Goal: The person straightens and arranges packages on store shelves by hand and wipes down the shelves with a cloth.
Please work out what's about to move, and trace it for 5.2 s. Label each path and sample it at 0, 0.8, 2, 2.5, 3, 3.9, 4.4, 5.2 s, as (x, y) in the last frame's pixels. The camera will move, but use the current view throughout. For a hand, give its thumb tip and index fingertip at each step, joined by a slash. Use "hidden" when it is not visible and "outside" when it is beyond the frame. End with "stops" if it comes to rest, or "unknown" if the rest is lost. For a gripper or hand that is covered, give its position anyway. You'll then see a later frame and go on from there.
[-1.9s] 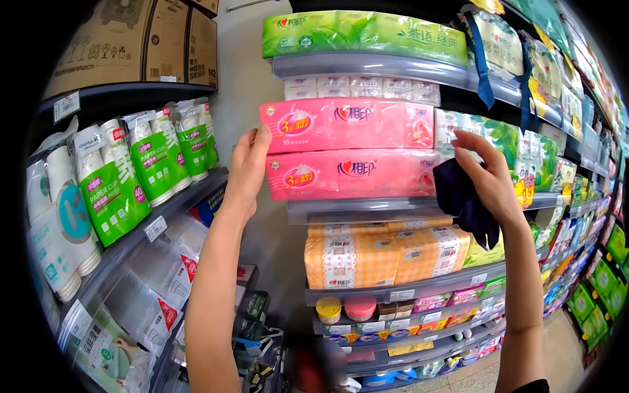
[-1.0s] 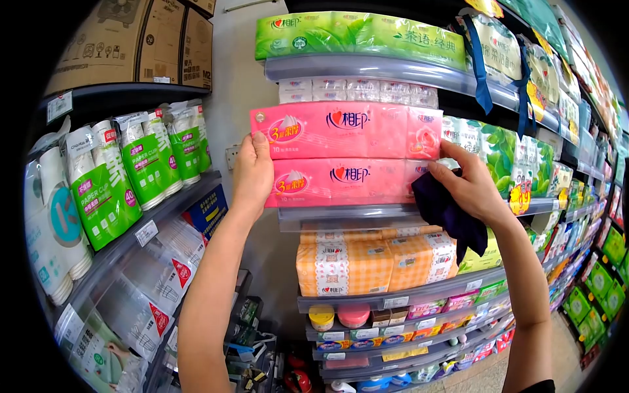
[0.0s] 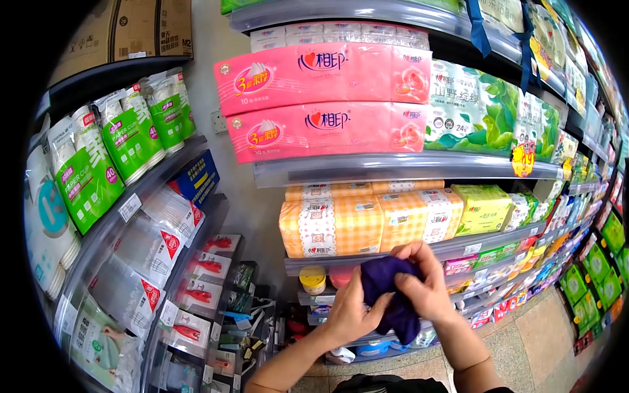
dark purple cloth: (390, 293) (406, 309) (446, 301) (455, 306) (450, 337) (369, 316) (350, 346) (415, 270)
left hand: (391, 294)/(376, 270) (399, 341)/(397, 322) (395, 84)/(378, 43) (390, 218)/(386, 190) (440, 175)/(428, 168) (369, 325)/(362, 300) (334, 320)/(339, 322) (411, 234)/(401, 227)
right hand: (400, 278)/(403, 254) (413, 319)/(418, 290) (473, 292)/(457, 279) (478, 292)/(461, 287) (459, 333)/(453, 320) (423, 239)/(425, 200) (432, 233)/(419, 197) (463, 234)/(481, 208)

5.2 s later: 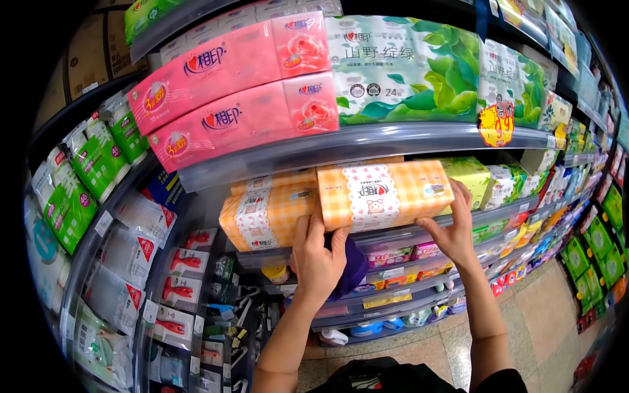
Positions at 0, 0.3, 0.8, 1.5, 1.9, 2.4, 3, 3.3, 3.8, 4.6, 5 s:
dark purple cloth: (350, 266) (352, 264) (343, 273) (245, 276) (242, 275) (239, 282) (253, 284) (255, 291) (395, 304) (531, 209) (475, 227)
orange gingham tissue pack: (384, 194) (382, 196) (377, 203) (366, 205) (363, 207) (370, 204) stops
lime green tissue pack: (469, 181) (469, 181) (469, 181) (469, 181) (469, 181) (454, 185) (442, 196) (441, 195) (451, 189) stops
left hand: (343, 225)/(331, 218) (343, 226)/(333, 213) (322, 238)/(307, 209) (241, 230)/(232, 206) (237, 229)/(229, 207) (230, 235)/(211, 209) (245, 237)/(238, 220) (241, 243)/(230, 223) (364, 303)/(365, 277) (262, 259)/(241, 251) (250, 264)/(239, 250)
right hand: (419, 220)/(440, 187) (416, 217)/(432, 188) (412, 207)/(421, 163) (379, 214)/(375, 177) (375, 215)/(372, 178) (416, 209)/(411, 153) (444, 215)/(441, 167) (442, 212)/(442, 165) (400, 306)/(401, 280) (529, 210)/(537, 200) (469, 237)/(479, 220)

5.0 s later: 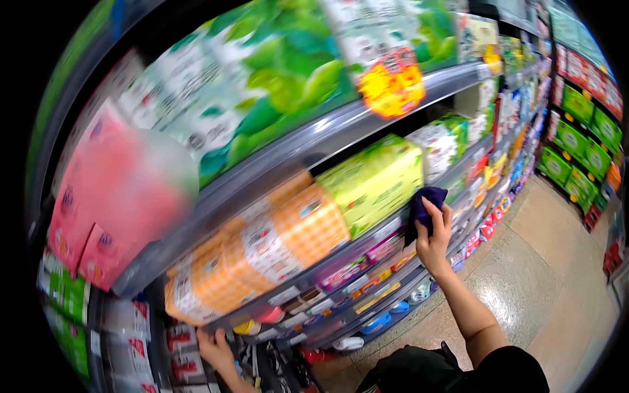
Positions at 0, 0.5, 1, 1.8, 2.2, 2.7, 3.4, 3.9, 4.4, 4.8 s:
dark purple cloth: (424, 209) (281, 302) (202, 352) (251, 355) (285, 329) (363, 287) (494, 185) (521, 186) (518, 196) (521, 189)
left hand: (218, 331)/(203, 321) (218, 328)/(205, 323) (183, 361)/(199, 345) (235, 350)/(241, 344) (254, 343)/(245, 336) (257, 341)/(242, 338) (412, 260)/(398, 253) (461, 137)/(443, 109) (484, 94)/(468, 92) (410, 101)/(397, 87)
right hand: (420, 223)/(424, 201) (286, 322)/(268, 306) (217, 359)/(198, 346) (261, 369)/(247, 358) (300, 340)/(284, 333) (375, 297)/(364, 289) (496, 188)/(497, 176) (524, 171)/(522, 168) (520, 186)/(518, 179) (522, 183)/(519, 174)

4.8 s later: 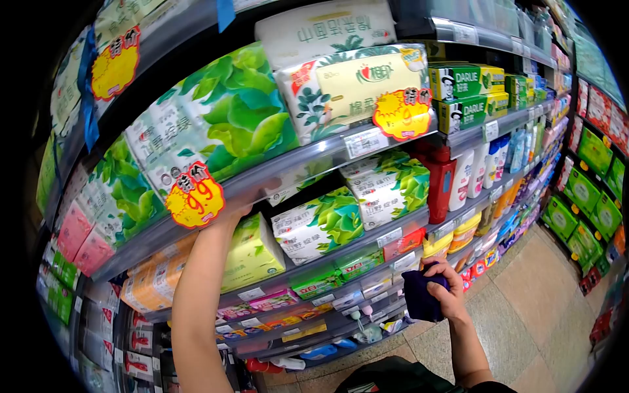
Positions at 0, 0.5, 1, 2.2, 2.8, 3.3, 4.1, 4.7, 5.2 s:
dark purple cloth: (423, 296) (416, 306) (403, 305) (325, 291) (319, 298) (287, 354) (279, 357) (395, 173) (401, 182)
small white leaf-print tissue pack: (295, 189) (308, 191) (303, 195) stops
left hand: (276, 181)/(272, 162) (282, 206)/(277, 201) (395, 307)/(388, 235) (317, 255)/(299, 218) (315, 264)/(295, 226) (281, 329)/(272, 301) (260, 336)/(257, 322) (250, 258)/(224, 221) (249, 260)/(230, 223)
right hand: (429, 288)/(428, 276) (422, 297)/(419, 286) (410, 293)/(410, 278) (350, 171)/(349, 159) (342, 174)/(343, 158) (240, 241)/(233, 201) (257, 307)/(237, 275) (401, 192)/(402, 159) (338, 180)/(350, 161)

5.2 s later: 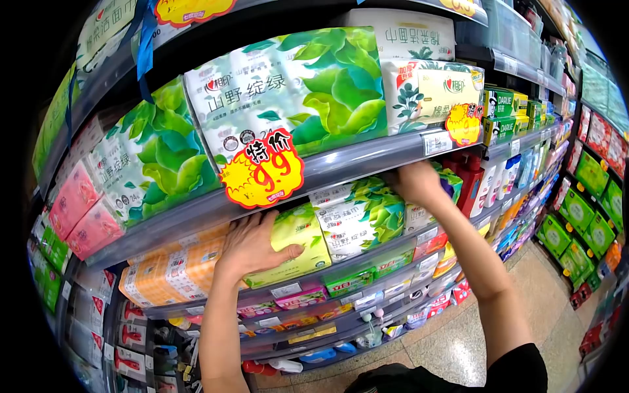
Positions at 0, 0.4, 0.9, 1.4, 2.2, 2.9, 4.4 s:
dark purple cloth: (447, 184) (351, 214) (469, 238) (375, 268) (169, 321) (242, 378) (313, 318)
left hand: (300, 252)/(272, 211) (300, 254)/(272, 213) (301, 253)/(273, 213) (293, 252)/(264, 205) outside outside (267, 390)/(258, 382)
right hand: (389, 177)/(399, 160) (317, 216)/(319, 185) (468, 234)/(479, 225) (363, 278)/(377, 256) (175, 332)/(164, 312) (241, 357)/(235, 367) (307, 320)/(316, 308)

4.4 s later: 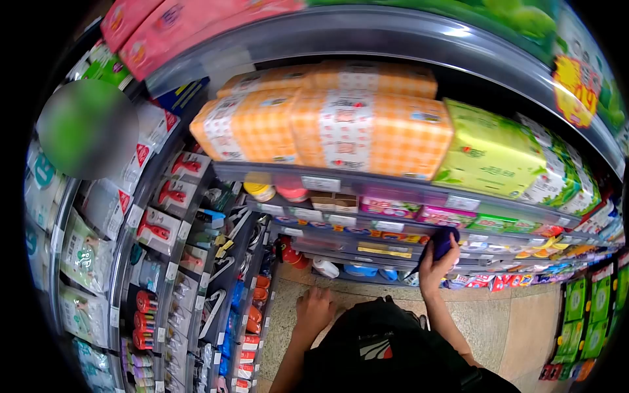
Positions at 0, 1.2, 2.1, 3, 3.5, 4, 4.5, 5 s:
dark purple cloth: (441, 244) (249, 263) (342, 291) (448, 301) (460, 298) (454, 267) (462, 268) (452, 262)
left hand: (333, 305)/(328, 292) (246, 306)/(244, 299) (305, 286)/(304, 284) (428, 303)/(426, 300) (439, 268)/(440, 266) (432, 239)/(429, 238) (429, 235)/(427, 236) (423, 248)/(420, 238)
right hand: (432, 243)/(451, 234) (256, 257)/(249, 247) (375, 283)/(383, 279) (448, 293)/(446, 291) (471, 292)/(466, 282) (458, 246)/(455, 249) (460, 243)/(458, 248) (446, 257)/(452, 254)

